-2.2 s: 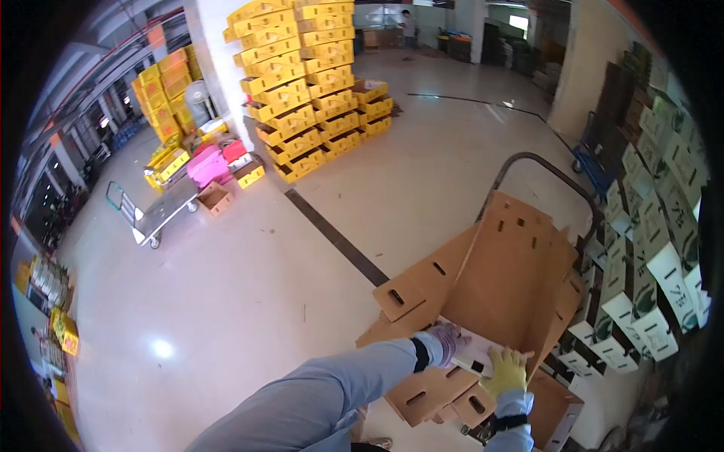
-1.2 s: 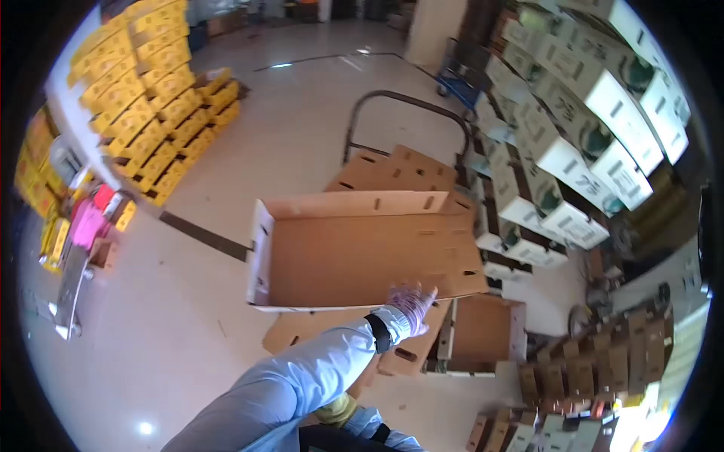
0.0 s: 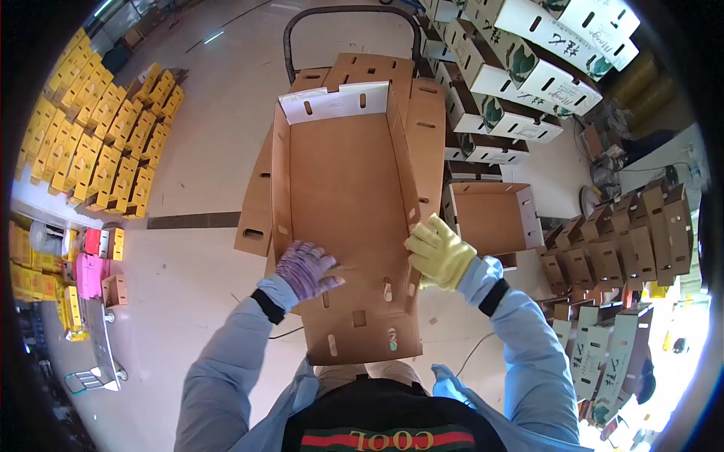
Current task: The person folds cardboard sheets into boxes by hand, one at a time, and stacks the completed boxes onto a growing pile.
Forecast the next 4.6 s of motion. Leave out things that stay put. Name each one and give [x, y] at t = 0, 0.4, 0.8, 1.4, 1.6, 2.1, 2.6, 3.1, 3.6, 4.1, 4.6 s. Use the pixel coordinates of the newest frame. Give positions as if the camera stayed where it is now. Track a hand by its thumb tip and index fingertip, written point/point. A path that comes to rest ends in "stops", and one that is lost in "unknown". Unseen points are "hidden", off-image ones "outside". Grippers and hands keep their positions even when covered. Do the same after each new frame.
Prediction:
brown and white cardboard box: [345, 203] [348, 182] [355, 174] [334, 167] [328, 166] [313, 162] [375, 193] [449, 202] [514, 219] [509, 206] [508, 210]
brown and white cardboard box: [413, 147] [413, 147] [413, 147] [413, 147] [413, 147] [413, 147] [413, 147] [413, 147] [413, 147] [413, 147] [395, 111]
left hand: [339, 283]/[329, 261] [384, 263]/[384, 246] [386, 256]/[382, 244] [325, 285]/[298, 245] [324, 254]/[317, 215] [324, 290]/[333, 260] [302, 281]/[317, 277] [322, 179]/[321, 144] unknown
right hand: [424, 282]/[415, 258] [423, 271]/[438, 243] [449, 292]/[460, 238] [400, 222]/[412, 200] [447, 216]/[460, 197] [375, 277]/[366, 255] [427, 166]/[454, 146] [486, 268]/[480, 268] [495, 242]/[493, 236] [495, 228]/[486, 223] [428, 219]/[444, 215]

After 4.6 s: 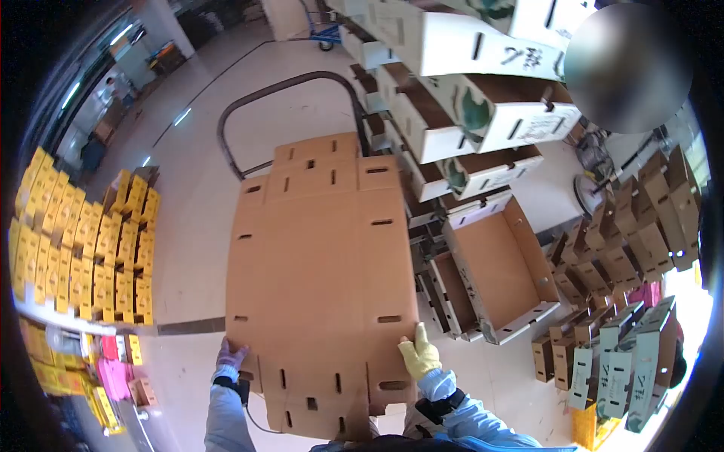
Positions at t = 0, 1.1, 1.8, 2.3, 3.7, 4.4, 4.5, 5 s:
brown and white cardboard box: [319, 271] [213, 381] [293, 389] [317, 415] [276, 401] [270, 363] [276, 355] [270, 344]
left hand: [248, 347]/[229, 334] [225, 428]/[230, 406] [311, 398]/[294, 391] [351, 416]/[347, 395] [239, 407]/[250, 388] [321, 390]/[302, 360] [325, 394]/[313, 360] [335, 423]/[327, 393]
right hand: [402, 342]/[421, 324] [375, 386]/[365, 377] [386, 412]/[382, 408] [384, 405]/[387, 405] [367, 380]/[393, 361] [338, 368]/[334, 349] [344, 369]/[347, 353] [372, 404]/[371, 391]

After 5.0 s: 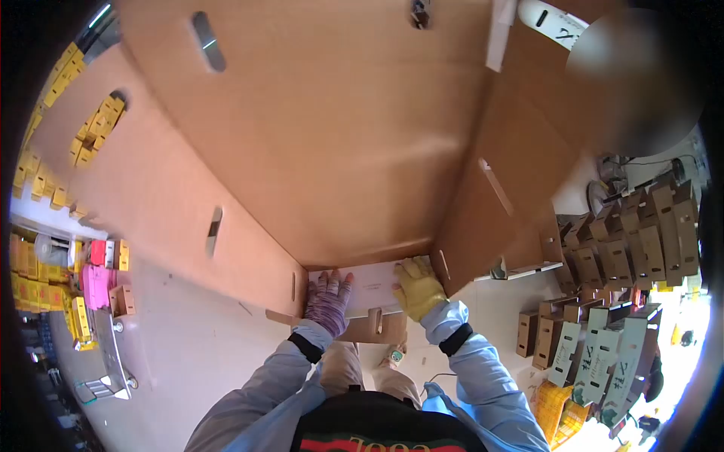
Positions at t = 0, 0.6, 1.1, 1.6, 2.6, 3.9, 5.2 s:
brown and white cardboard box: [345, 158] [313, 196] [322, 251] [356, 249] [357, 210] [340, 178] [543, 214]
left hand: [345, 316]/[348, 275] [413, 219]/[399, 190] [329, 345]/[317, 333] [337, 323]/[331, 291] [386, 296]/[390, 285] [337, 305]/[356, 283] [359, 275]/[347, 241]
right hand: [399, 287]/[401, 271] [316, 384]/[307, 378] [412, 246]/[417, 213] [425, 348]/[416, 331] [451, 315]/[470, 266] [396, 303]/[387, 277] [542, 248]/[538, 250]

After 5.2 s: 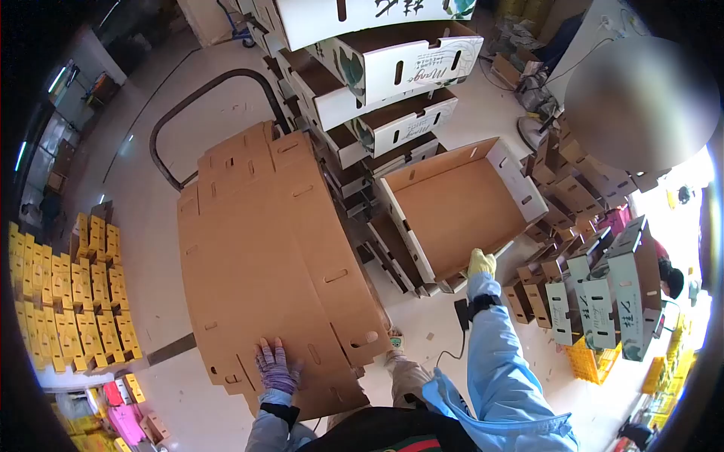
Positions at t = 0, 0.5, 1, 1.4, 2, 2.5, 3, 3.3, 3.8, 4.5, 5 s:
brown and white cardboard box: [462, 212] [453, 214] [446, 214] stops
brown and white cardboard box: [269, 266] [269, 266] [269, 266] [255, 275] [243, 288] [257, 298] [260, 294] [247, 295] [242, 302] [234, 269] [219, 293]
left hand: [300, 364]/[276, 341] [299, 364]/[276, 340] [210, 354]/[196, 352] [211, 355]/[209, 359] [239, 393]/[237, 373] [288, 378]/[279, 363] [296, 371]/[297, 359] [274, 380]/[281, 366] [233, 389]/[215, 378] [285, 396]/[271, 367] [273, 350]/[245, 315]
right hand: [476, 248]/[473, 250] [471, 246]/[470, 247] [384, 299]/[395, 279] [337, 320]/[350, 302] [319, 358]/[294, 344] [315, 365]/[317, 358] [366, 441]/[354, 403] [332, 379]/[308, 349] [295, 356]/[309, 328] [308, 388]/[290, 365] [286, 422]/[264, 402]

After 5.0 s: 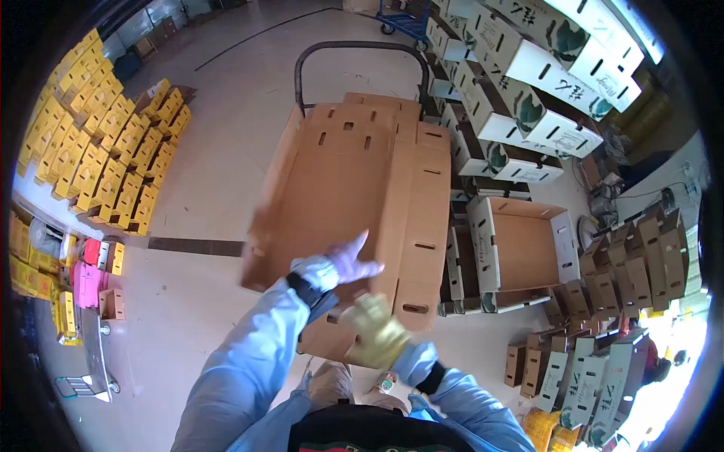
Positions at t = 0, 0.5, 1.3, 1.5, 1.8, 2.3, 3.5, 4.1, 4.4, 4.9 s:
brown and white cardboard box: [328, 203] [351, 243] [359, 265] [357, 250] [353, 246] [355, 247] [342, 220] [342, 219] [347, 253] [505, 254]
left hand: [378, 270]/[361, 231] [388, 313]/[387, 306] [334, 337]/[332, 307] [367, 347]/[373, 313] [375, 324]/[373, 313] [377, 322]/[378, 314] [326, 284]/[322, 254] [337, 325]/[341, 305] [385, 352]/[392, 322] [330, 307]/[332, 288]
right hand: [351, 344]/[344, 314] [463, 341]/[462, 330] [430, 351]/[419, 330] [403, 338]/[408, 322] [415, 347]/[435, 325] [418, 327]/[413, 302] [371, 301]/[358, 263] [392, 300]/[393, 277] [391, 315]/[406, 309] [529, 345]/[529, 341]

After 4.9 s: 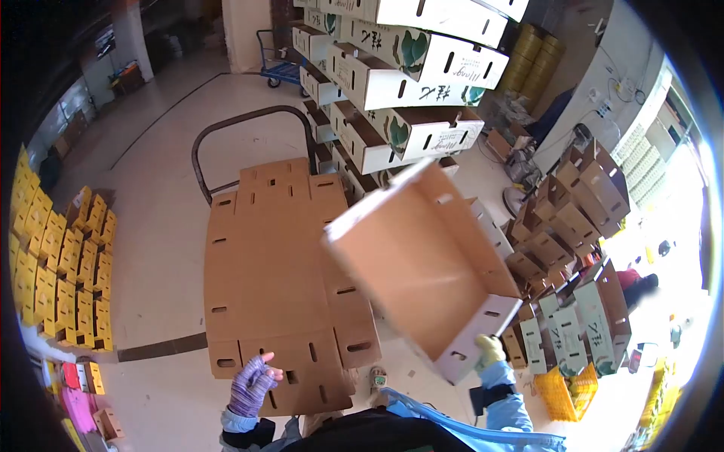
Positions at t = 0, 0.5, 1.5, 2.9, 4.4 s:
brown and white cardboard box: [421, 269] [456, 236] stops
left hand: [273, 374]/[270, 358] [347, 389]/[336, 377] [320, 381]/[312, 372] [214, 348]/[196, 341] [313, 354]/[312, 339]
right hand: [478, 336]/[478, 332] [496, 286]/[492, 285] [419, 288]/[425, 283] [364, 297]/[377, 283] [338, 345]/[333, 333]

